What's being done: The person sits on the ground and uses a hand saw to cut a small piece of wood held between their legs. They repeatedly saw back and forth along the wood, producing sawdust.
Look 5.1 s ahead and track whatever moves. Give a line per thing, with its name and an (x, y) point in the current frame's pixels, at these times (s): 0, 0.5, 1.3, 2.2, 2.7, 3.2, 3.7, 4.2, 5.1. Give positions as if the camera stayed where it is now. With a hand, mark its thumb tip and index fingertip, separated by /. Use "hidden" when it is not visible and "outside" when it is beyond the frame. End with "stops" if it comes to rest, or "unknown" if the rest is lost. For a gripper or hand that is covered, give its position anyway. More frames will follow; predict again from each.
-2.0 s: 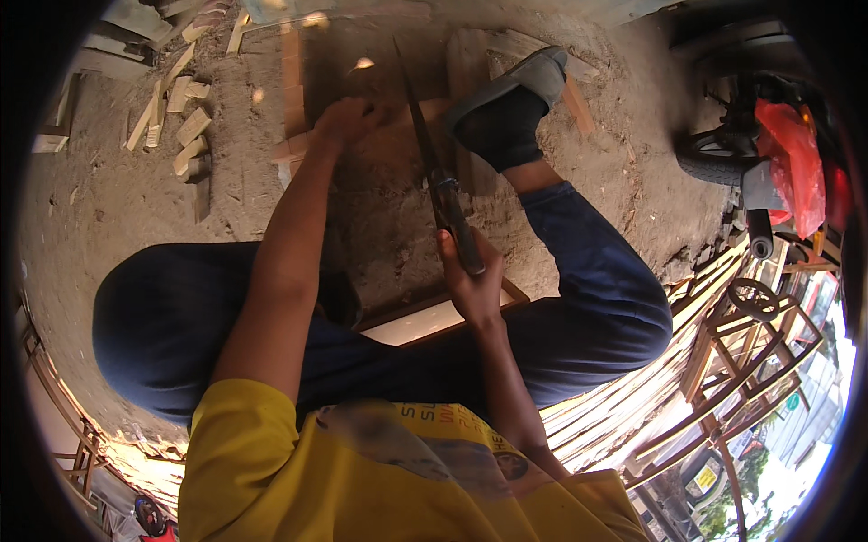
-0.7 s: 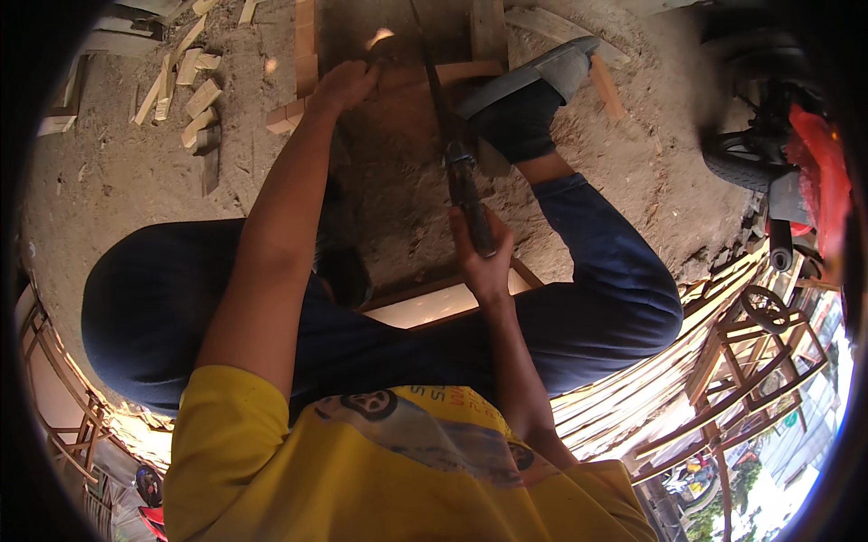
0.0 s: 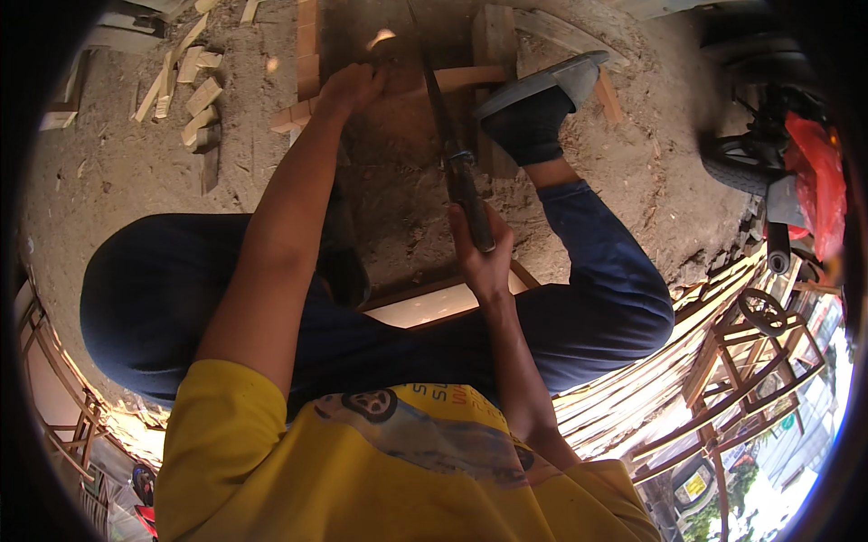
hand saw: (452, 140) (452, 132) (427, 127) (437, 139) (435, 159) (433, 161) (447, 191) (441, 167) (442, 181)
left hand: (383, 70)/(368, 79) (375, 86)/(380, 68) (377, 89)/(380, 71) (381, 86)/(382, 66) stops
right hand: (454, 212)/(457, 217) (458, 203)/(460, 214) (434, 193)/(440, 206) (442, 213)/(444, 223) (437, 230)/(440, 241) (438, 244)/(443, 255) (452, 265)/(454, 270) (447, 260)/(449, 260) (447, 247)/(452, 260)

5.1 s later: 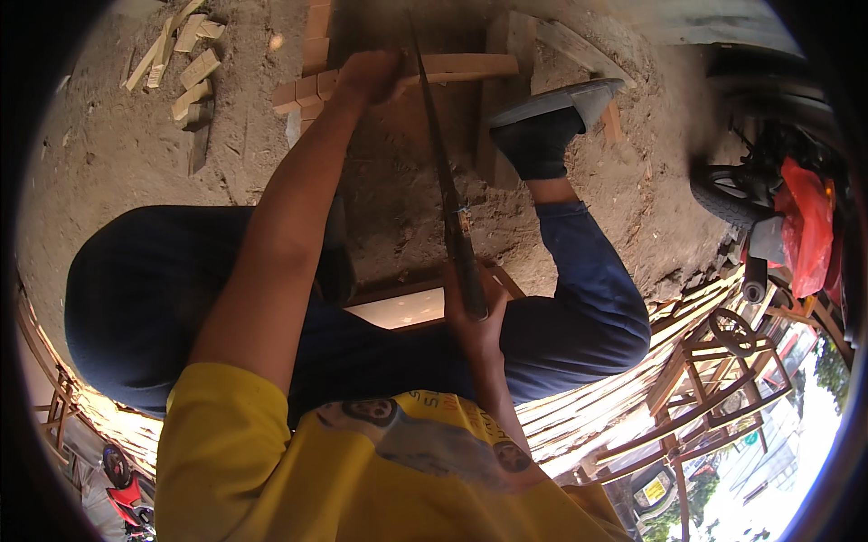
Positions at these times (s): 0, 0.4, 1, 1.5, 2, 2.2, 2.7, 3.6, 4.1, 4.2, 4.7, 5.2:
hand saw: (449, 190) (454, 180) (440, 128) (444, 160) (439, 114) (439, 148) (461, 105) (433, 80) (436, 106) (436, 128) (436, 176) (440, 158)
left hand: (395, 79)/(394, 59) (394, 78)/(394, 61) (394, 79)/(394, 60) (394, 81)/(396, 60) (397, 82)/(397, 61) (399, 82)/(397, 61) (389, 44)/(387, 35) (394, 52)/(379, 71) stops
right hand: (448, 257)/(450, 270) (453, 253)/(456, 265) (439, 207)/(438, 216) (444, 232)/(444, 244) (436, 193)/(438, 205) (438, 222)/(439, 232) (462, 171)/(462, 175) (437, 133)/(434, 158) (440, 168)/(437, 194) (440, 184)/(439, 209) (432, 228)/(436, 236) (435, 226)/(438, 235)

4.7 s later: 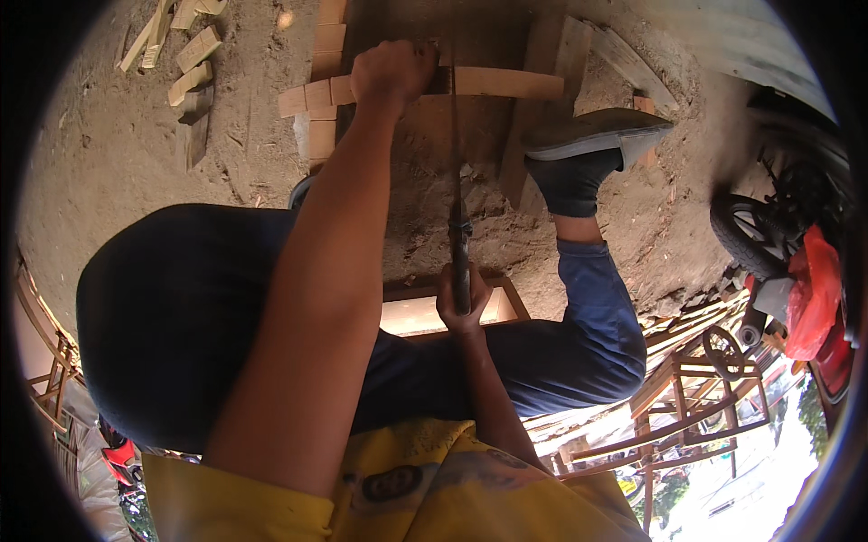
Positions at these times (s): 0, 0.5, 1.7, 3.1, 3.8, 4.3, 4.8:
hand saw: (457, 196) (464, 178) (467, 169) (470, 160) (460, 117) (464, 151) (469, 199)
right hand: (447, 253)/(450, 261) (450, 252)/(452, 261) (457, 242)/(459, 252) (463, 242)/(462, 251) (434, 204)/(452, 214) (450, 224)/(454, 235) (461, 250)/(461, 261)

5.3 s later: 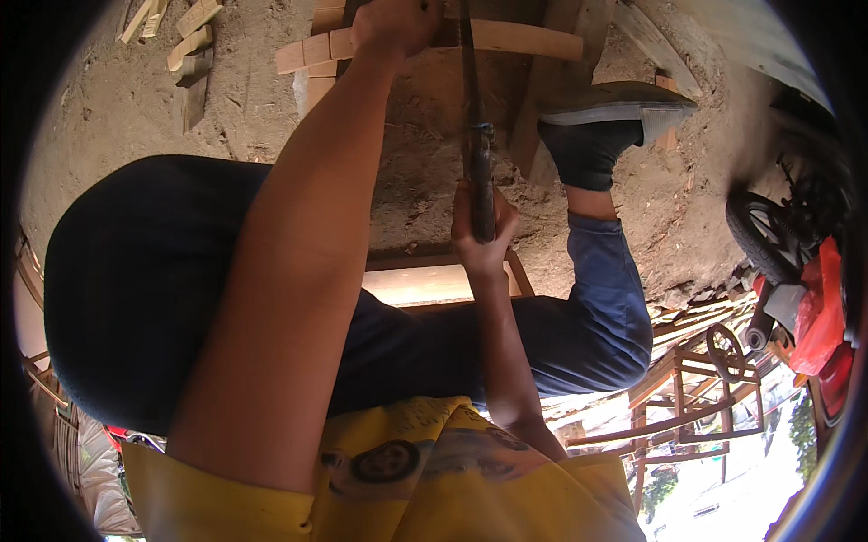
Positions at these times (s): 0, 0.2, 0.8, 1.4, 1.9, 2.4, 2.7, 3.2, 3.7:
hand saw: (475, 111) (486, 169) (472, 103) (476, 195) (458, 137) (448, 67) (449, 68) (451, 99) (464, 167)
curved wooden piece: (435, 35) (437, 36) (430, 34) (433, 26) (429, 21) (426, 18) (428, 21) (417, 13) (424, 15)
left hand: (433, 0)/(408, 19) (433, 1)/(409, 19) (423, 4)/(405, 10) outside/(392, 5) outside/(389, 3) outside/(386, 7) (414, 0)/(391, 8) outside/(374, 3) outside
right hand: (460, 196)/(459, 200) (479, 245)/(477, 254) (458, 197)/(459, 208) (467, 283)/(472, 276) (442, 243)/(454, 248) (433, 187)/(445, 188) (437, 183)/(446, 182) (444, 196)/(452, 196) (458, 240)/(462, 234)

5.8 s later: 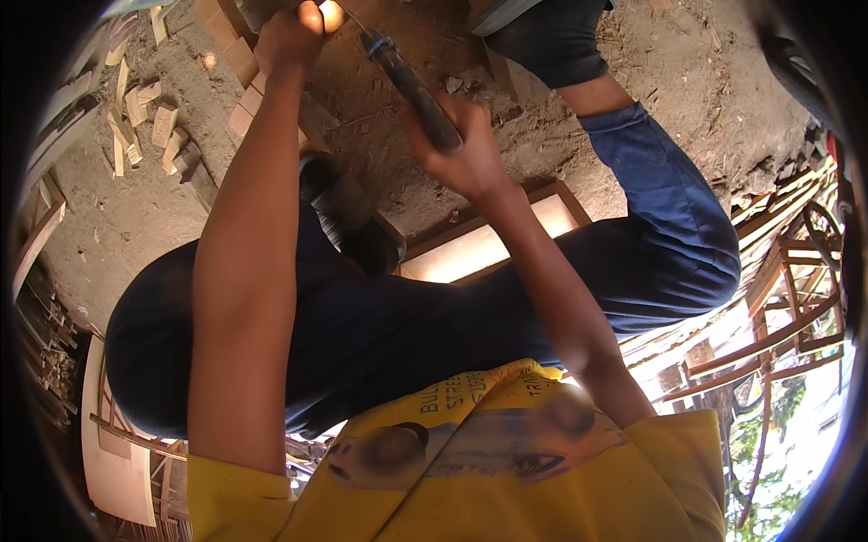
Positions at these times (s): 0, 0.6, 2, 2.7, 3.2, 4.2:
hand saw: (376, 43) (444, 135) (415, 92) (449, 126) (536, 91) (420, 105)
left hand: (309, 10)/(297, 25) (304, 12)/(292, 23) (320, 7)/(315, 22) outside/(313, 5) outside/(309, 9) (367, 32)/(329, 14)
right hand: (427, 147)/(425, 142) (468, 197)/(471, 200) (464, 212)/(469, 218) (513, 252)/(518, 253) (539, 267)/(554, 244) (479, 207)/(488, 210)

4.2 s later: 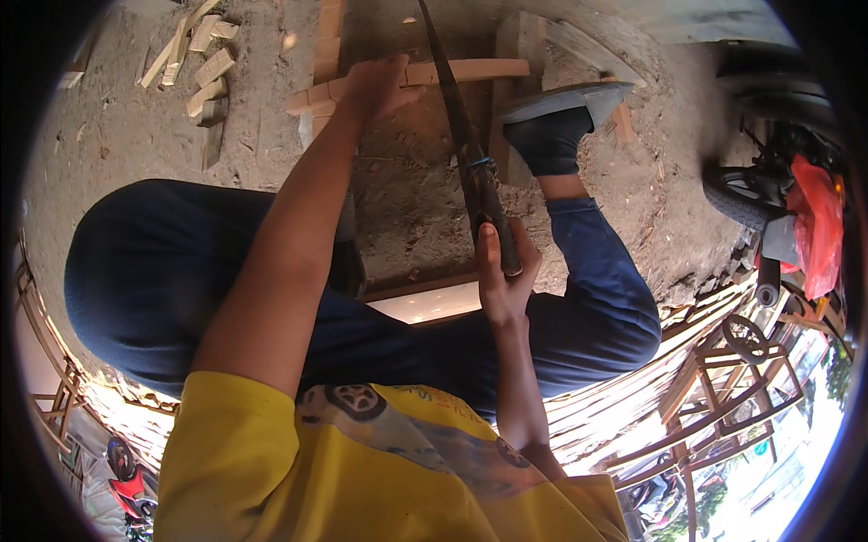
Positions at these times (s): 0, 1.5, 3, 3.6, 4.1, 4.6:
hand saw: (467, 142) (464, 133) (487, 126) (485, 189) (465, 124) (469, 143)
curved wooden piece: (412, 75) (407, 80) (426, 63) (429, 78) (431, 76) (425, 68)
left hand: (423, 89)/(402, 62) (402, 91)/(403, 68) (410, 71)/(415, 52) (412, 87)/(416, 68) (416, 86)/(413, 68) (408, 82)/(394, 68)
right hand: (482, 227)/(483, 237) (472, 210)/(478, 218) (500, 201)/(507, 210) (481, 261)/(488, 272) (455, 213)/(465, 229) (460, 218)/(468, 211)

